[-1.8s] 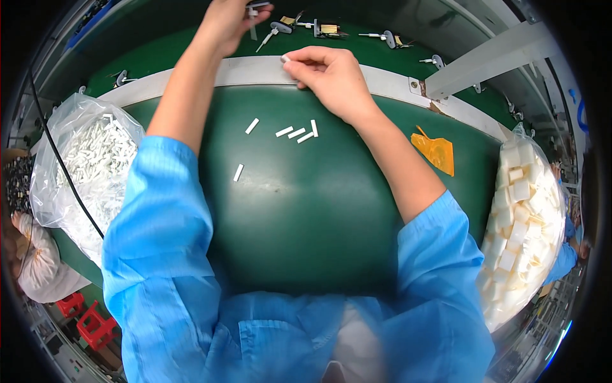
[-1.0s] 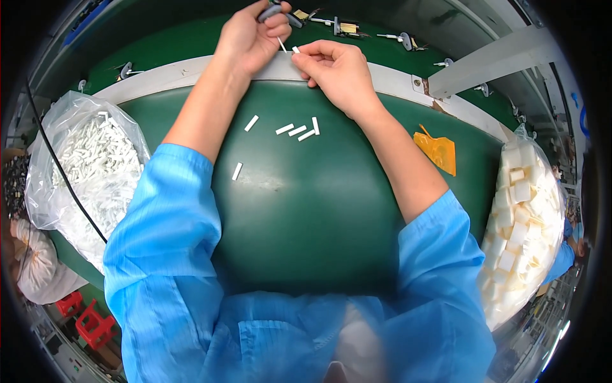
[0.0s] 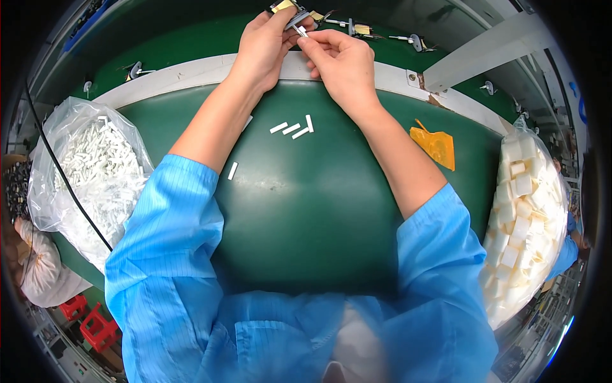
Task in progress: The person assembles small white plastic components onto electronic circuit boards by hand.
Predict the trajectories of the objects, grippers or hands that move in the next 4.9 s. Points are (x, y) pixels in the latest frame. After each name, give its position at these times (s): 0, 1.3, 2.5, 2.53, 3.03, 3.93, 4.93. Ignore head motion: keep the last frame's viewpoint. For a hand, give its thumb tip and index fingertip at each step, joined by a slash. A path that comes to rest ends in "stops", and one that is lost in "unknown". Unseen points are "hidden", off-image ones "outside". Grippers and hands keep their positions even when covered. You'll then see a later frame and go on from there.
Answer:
circuit board assembly with grey disc and probe: (291, 13) (410, 45) stops
circuit board assembly with grey disc and probe: (135, 70) (167, 53) (256, 13) (256, 13) (271, 15) (266, 11) (291, 20)
small white plastic sleeve: (303, 33) (397, 40) stops
small white plastic sleeve: (249, 121) (270, 75) (287, 51) (287, 52) (288, 27) hidden (274, 21)
small white plastic sleeve: (278, 127) (278, 127) (278, 127) (278, 127) (278, 127) (286, 117) (262, 110)
left hand: (290, 6)/(304, 11) (168, 40)/(155, 44) (253, 4)/(263, 4) (252, 4)/(263, 3) (270, 10)/(284, 10) (275, 7)/outside (345, 343)/(345, 338)
right hand: (305, 40)/(304, 42) (278, 81)/(281, 79) (290, 58)/(292, 58) (290, 57)/(290, 59) (294, 34)/(292, 36) (294, 128)/(284, 114) (282, 103)/(279, 93)

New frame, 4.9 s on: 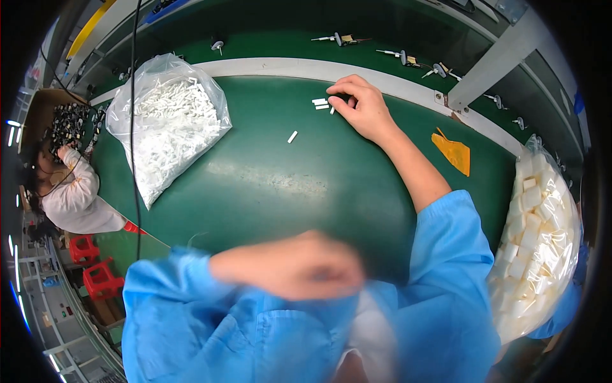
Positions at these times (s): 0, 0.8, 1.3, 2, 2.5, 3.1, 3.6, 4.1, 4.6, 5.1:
circuit board assembly with grey disc and probe: (217, 45) (217, 45) (217, 45) (217, 45) (217, 45) (223, 51) (228, 56) (226, 48) (219, 49) (218, 52)
small white plastic sleeve: (318, 101) (318, 101) (318, 101) (320, 97) (296, 91) (268, 85) (261, 75) (250, 72) stops
small white plastic sleeve: (321, 103) (321, 103) (321, 103) (324, 99) (297, 95) (267, 91) stops
small white plastic sleeve: (322, 107) (322, 107) (322, 107) (323, 102) (283, 97) (270, 99) stops
left hand: (346, 293)/(348, 289) (229, 249)/(236, 254) (227, 248)/(232, 253) (237, 300)/(240, 298) (217, 292)/(219, 288) (264, 41)/(243, 41) (230, 49)/(235, 45) (226, 43)/(231, 40) (222, 43)/(226, 40) (220, 46)/(223, 43)
right hand: (333, 100)/(332, 93) (336, 99)/(334, 92) (349, 96)/(347, 90) (339, 98)/(332, 85) (290, 85)/(286, 81) (279, 83)/(276, 82) (276, 81)/(279, 79) (258, 78)/(257, 76) stops

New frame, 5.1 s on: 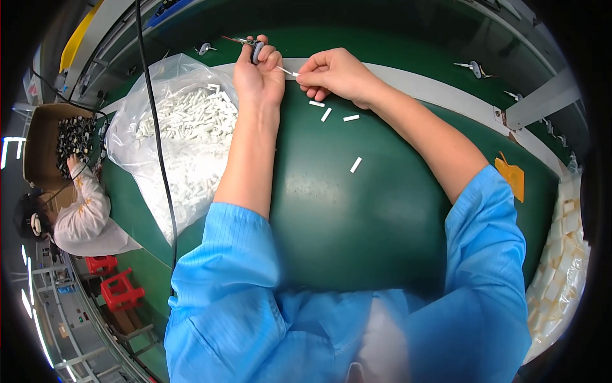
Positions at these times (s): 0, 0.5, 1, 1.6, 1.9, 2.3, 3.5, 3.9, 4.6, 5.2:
circuit board assembly with grey disc and probe: (255, 50) (280, 45) (311, 21) (331, 26) stops
circuit board assembly with grey disc and probe: (227, 50) (227, 50) (250, 46) (275, 44) (282, 23) (269, 46) (319, 34) (333, 31) stops
circuit board assembly with grey disc and probe: (204, 49) (204, 49) (204, 49) (204, 49) (204, 49) (204, 49) (204, 49) (263, 30) (284, 40) (266, 54)
small white plastic sleeve: (295, 75) (300, 51) (309, 41) (322, 27) stops
small white plastic sleeve: (317, 103) (317, 103) (317, 103) (310, 79) (307, 65) (303, 71) hidden (328, 35) stops
small white plastic sleeve: (326, 114) (326, 114) (326, 114) (326, 114) (326, 114) (326, 114) (326, 114) (316, 91) (302, 61) (293, 83)
left hand: (247, 44)/(252, 40) (274, 45)/(284, 40) (303, 16)/(295, 19) (270, 51)/(280, 38) (276, 22)/(281, 24) (255, 41)/(263, 39) (314, 33)/(301, 27) (260, 25)/(237, 29) (263, 37)/(279, 34) (254, 49)/(258, 44)
right hand: (299, 80)/(301, 82) (308, 54)/(309, 53) (314, 87)/(319, 85) (312, 104)/(311, 101) (306, 73)/(304, 70) (303, 76)/(307, 78) (316, 92)/(311, 88) (319, 117)/(325, 117) (303, 66)/(302, 70) (297, 89)/(302, 96)

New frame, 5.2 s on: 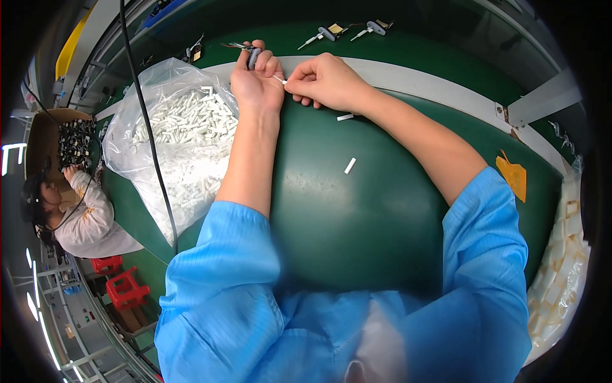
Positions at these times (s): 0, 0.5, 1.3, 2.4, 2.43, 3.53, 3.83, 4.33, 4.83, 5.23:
circuit board assembly with grey disc and probe: (252, 56) (248, 58) (273, 49) (344, 34) stops
circuit board assembly with grey disc and probe: (194, 53) (194, 53) (194, 53) (194, 53) (194, 53) (231, 35) (236, 33) (281, 32) (267, 31) (274, 37)
small white plastic sleeve: (285, 82) (285, 80) (293, 55) (335, 41) stops
small white plastic sleeve: (345, 117) (345, 117) (345, 117) (325, 118) (327, 117) (297, 71) (286, 78) (282, 79) (300, 64) (297, 76)
left hand: (245, 49)/(250, 45) (239, 51)/(245, 46) (266, 47)/(292, 36) (307, 111)/(310, 104) (317, 120)/(318, 113) (283, 29)/(280, 25) (238, 40)/(229, 41) (270, 22)/(282, 13) (259, 23)/(270, 17) unknown
right hand: (290, 88)/(296, 95) (287, 88)/(293, 92) (298, 63)/(304, 60) (335, 116)/(335, 115) (337, 114)/(336, 113) (299, 78)/(298, 75) (290, 83)/(289, 80) (288, 85)/(287, 81) (299, 72)/(301, 73) (298, 82)/(302, 84)

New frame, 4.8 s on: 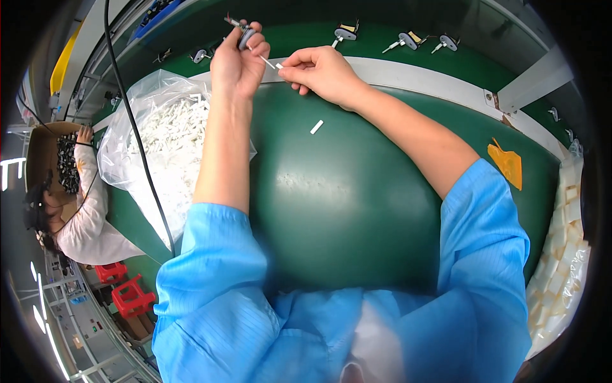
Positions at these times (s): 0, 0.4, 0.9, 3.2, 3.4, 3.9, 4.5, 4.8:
circuit board assembly with grey disc and probe: (245, 36) (251, 42) (260, 51) (366, 32) stops
circuit board assembly with grey disc and probe: (182, 66) (182, 66) (182, 66) (325, 33) (319, 31) (316, 37) (288, 54) (289, 57)
small white plastic sleeve: (279, 66) (276, 79) (282, 53) hidden hidden hidden (424, 44) (424, 44)
small white plastic sleeve: (317, 126) (317, 126) (317, 126) (304, 76) (309, 79) (310, 77) (293, 74) (291, 74)
right hand: (280, 74)/(282, 75) (280, 85)/(284, 86) (293, 56)/(294, 52) (316, 5)/(309, 17) (312, 5)/(304, 15) (315, 3)/(301, 13) (294, 23)/(281, 40) (294, 31)/(284, 47)

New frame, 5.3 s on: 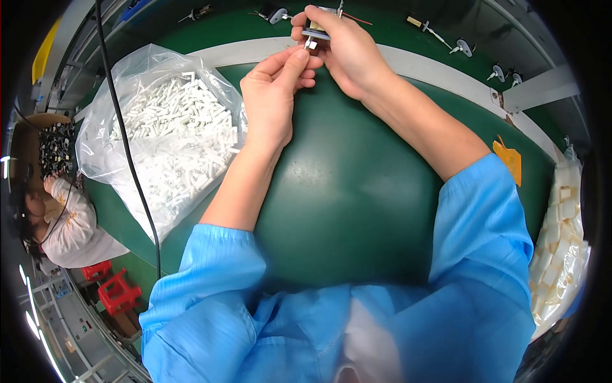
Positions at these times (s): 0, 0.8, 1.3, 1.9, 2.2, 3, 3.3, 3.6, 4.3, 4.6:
circuit board assembly with grey disc and probe: (318, 30) (379, 4) (425, 33) stops
circuit board assembly with grey disc and probe: (274, 15) (274, 15) (291, 9) outside (342, 2) (329, 12) (323, 17) (308, 13) (300, 26) (308, 21)
small white plastic sleeve: (308, 44) (388, 36) (439, 41) stops
small white plastic sleeve: hidden hidden hidden hidden (326, 50) (322, 55) (315, 47) (301, 44) (292, 36) (300, 43)
left hand: (303, 53)/(307, 49) (333, 69)/(327, 61) (263, 50)/(261, 44) (183, 89)/(179, 89) (328, 57)/(324, 55) (323, 64)/(322, 57) (319, 56)/(319, 51) (304, 54)/(302, 48) (286, 44)/(299, 43) (299, 48)/(311, 46)
right hand: (311, 5)/(297, 22) (363, 6)/(388, 4) (284, 20)/(301, 2) outside outside outside outside outside/(288, 17) (291, 1)/(274, 24) (295, 0)/(283, 21)

